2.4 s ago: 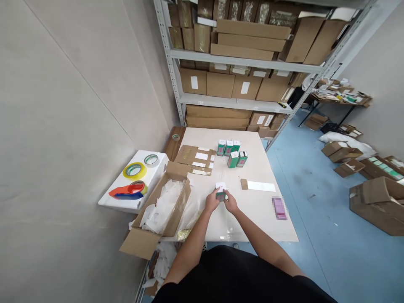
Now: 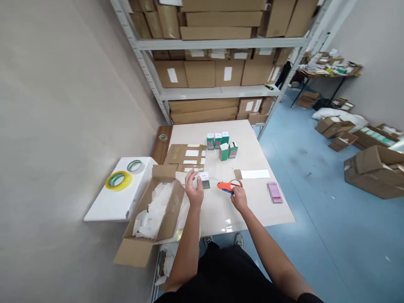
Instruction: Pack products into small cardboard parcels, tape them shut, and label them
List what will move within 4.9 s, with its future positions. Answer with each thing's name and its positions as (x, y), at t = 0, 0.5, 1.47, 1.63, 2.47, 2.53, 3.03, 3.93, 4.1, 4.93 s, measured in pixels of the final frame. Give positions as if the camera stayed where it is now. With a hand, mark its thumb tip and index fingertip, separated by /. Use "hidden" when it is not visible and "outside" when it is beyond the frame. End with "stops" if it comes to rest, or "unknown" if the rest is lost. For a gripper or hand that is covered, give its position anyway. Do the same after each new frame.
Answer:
orange and blue tape dispenser: (229, 187) (242, 194) (266, 207) stops
small folding cardboard box with white labels: (186, 157) (186, 157) (186, 157) (186, 157) (185, 156) (184, 157) (183, 151) (217, 158) (228, 176) (227, 194)
strip of yellowish used tape: hidden hidden (175, 152) (175, 152) (175, 152) (175, 152) (172, 149) (198, 158) (209, 177) (210, 198)
left hand: (198, 178)/(198, 173) (238, 183)/(237, 180) (177, 164)/(177, 161) (171, 159)/(172, 158) (181, 168)/(181, 166) (181, 168)/(181, 166) (175, 163)/(172, 162) (193, 165)/(191, 161) (205, 181)/(202, 178) (210, 195)/(203, 194)

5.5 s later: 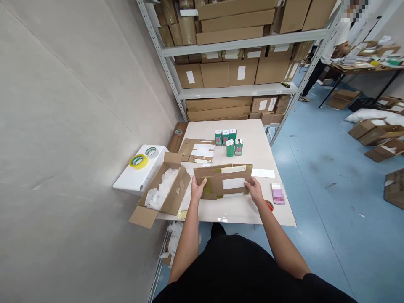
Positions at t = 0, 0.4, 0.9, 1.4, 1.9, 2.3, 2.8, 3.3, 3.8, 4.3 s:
small folding cardboard box with white labels: (223, 181) (227, 181) (230, 184) (230, 184) (230, 184) (215, 172) (224, 173) (228, 177) stops
strip of yellowish used tape: (208, 185) (210, 185) (214, 192) (214, 192) (213, 193) (203, 182) (212, 186) (212, 190) (212, 183) (218, 183)
left hand: (206, 178)/(201, 174) (205, 175)/(205, 178) (210, 177)/(209, 180) (209, 177)/(208, 180) (208, 178)/(208, 181) (196, 171)/(196, 174) (205, 175)/(206, 178) (204, 174)/(205, 178) (199, 172)/(201, 177) (218, 174)/(215, 174)
right hand: (245, 181)/(245, 177) (245, 176)/(249, 168) (214, 180)/(212, 179) (215, 179)/(212, 179) (212, 178)/(211, 181) (212, 185)/(212, 188) (209, 173)/(213, 182) (211, 174)/(213, 182) (212, 181)/(216, 189) (217, 178)/(217, 185)

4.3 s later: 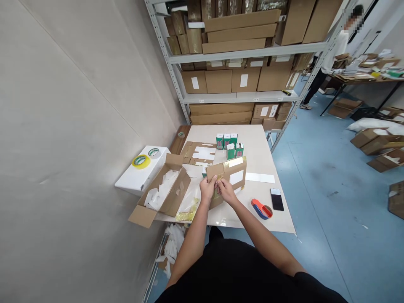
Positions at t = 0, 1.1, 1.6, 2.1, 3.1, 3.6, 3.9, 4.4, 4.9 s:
small folding cardboard box with white labels: (226, 178) (183, 145) (189, 159) (186, 166) (221, 183) (225, 189) (226, 189) (224, 190) (225, 193)
strip of yellowish used tape: (217, 183) (221, 202) (195, 204) (192, 210) (193, 206) stops
left hand: (217, 175)/(215, 176) (161, 150)/(157, 148) (168, 163)/(164, 159) (170, 171)/(167, 168) (207, 177)/(201, 174) (215, 188)/(209, 184) stops
right hand: (217, 179)/(217, 187) (228, 202)/(228, 212) (203, 203)/(202, 203) (192, 224)/(193, 220) (243, 181)/(245, 174) (239, 189)/(240, 184) (243, 195)/(244, 189) (266, 200)/(266, 198) (266, 199)/(266, 196)

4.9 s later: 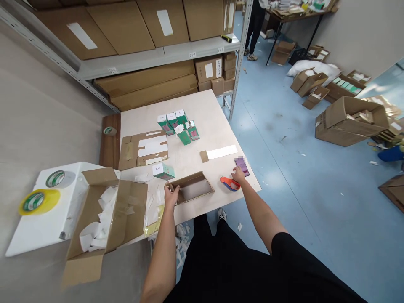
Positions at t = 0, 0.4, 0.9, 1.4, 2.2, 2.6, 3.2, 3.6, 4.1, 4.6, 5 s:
orange and blue tape dispenser: (230, 183) (230, 183) (230, 183) (230, 183) (230, 183) (229, 182) (234, 177) (223, 176) (207, 186) stops
small folding cardboard box with white labels: (191, 187) (193, 186) (194, 187) (195, 188) (193, 185) (188, 186) (196, 182) (207, 184) (207, 188) (205, 192) (205, 192)
left hand: (178, 186)/(168, 182) (178, 184)/(169, 180) (180, 189)/(175, 182) (176, 191)/(180, 189) (181, 186)/(173, 183) (177, 187)/(169, 184) (183, 181)/(177, 177) (195, 182)/(188, 178) (192, 184)/(183, 179) (193, 190)/(195, 187) (189, 194)/(192, 185)
right hand: (233, 174)/(232, 170) (206, 183)/(205, 176) (203, 186)/(204, 180) (205, 192)/(206, 181) (211, 184)/(212, 173) (228, 188)/(230, 182) (236, 183)/(235, 179) (223, 183)/(226, 183) (207, 192)/(208, 189) stops

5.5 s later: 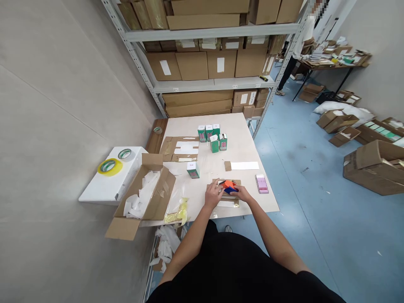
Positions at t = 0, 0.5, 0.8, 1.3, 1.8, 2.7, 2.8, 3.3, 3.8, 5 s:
orange and blue tape dispenser: (229, 187) (227, 187) (227, 185) (224, 184) (224, 183) (236, 185) (240, 185) (262, 186) (245, 190) (255, 197)
left hand: (224, 189)/(224, 187) (209, 176)/(207, 178) (206, 182)/(204, 184) (209, 186)/(207, 188) (213, 189)/(210, 186) (219, 192)/(217, 178) (219, 192)/(217, 178) (219, 191)/(216, 178) (219, 192)/(216, 178) (220, 185)/(216, 185)
right hand: (230, 193)/(232, 194) (231, 193)/(231, 192) (230, 186)/(229, 184) (226, 182)/(226, 183) (226, 181)/(226, 182) (236, 183)/(241, 186) (240, 184)/(245, 186) (262, 186)/(267, 188) (245, 191)/(247, 191) (238, 186)/(240, 189)

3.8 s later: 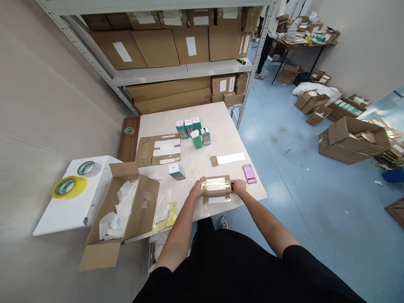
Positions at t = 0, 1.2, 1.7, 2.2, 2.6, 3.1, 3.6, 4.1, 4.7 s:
orange and blue tape dispenser: (234, 185) (244, 190) stops
small folding cardboard box with white labels: (217, 188) (217, 189) (210, 182) (209, 183) (212, 180) (212, 186) (213, 188) (205, 195) (173, 228)
left hand: (208, 192)/(204, 177) (209, 184)/(204, 184) (191, 179)/(193, 181) (203, 192)/(199, 187) (201, 191)/(187, 182) (204, 187)/(204, 193) (207, 200)/(207, 198) (200, 212)/(202, 212) (176, 247)/(175, 249)
right hand: (234, 186)/(236, 185) (226, 182)/(229, 185) unknown

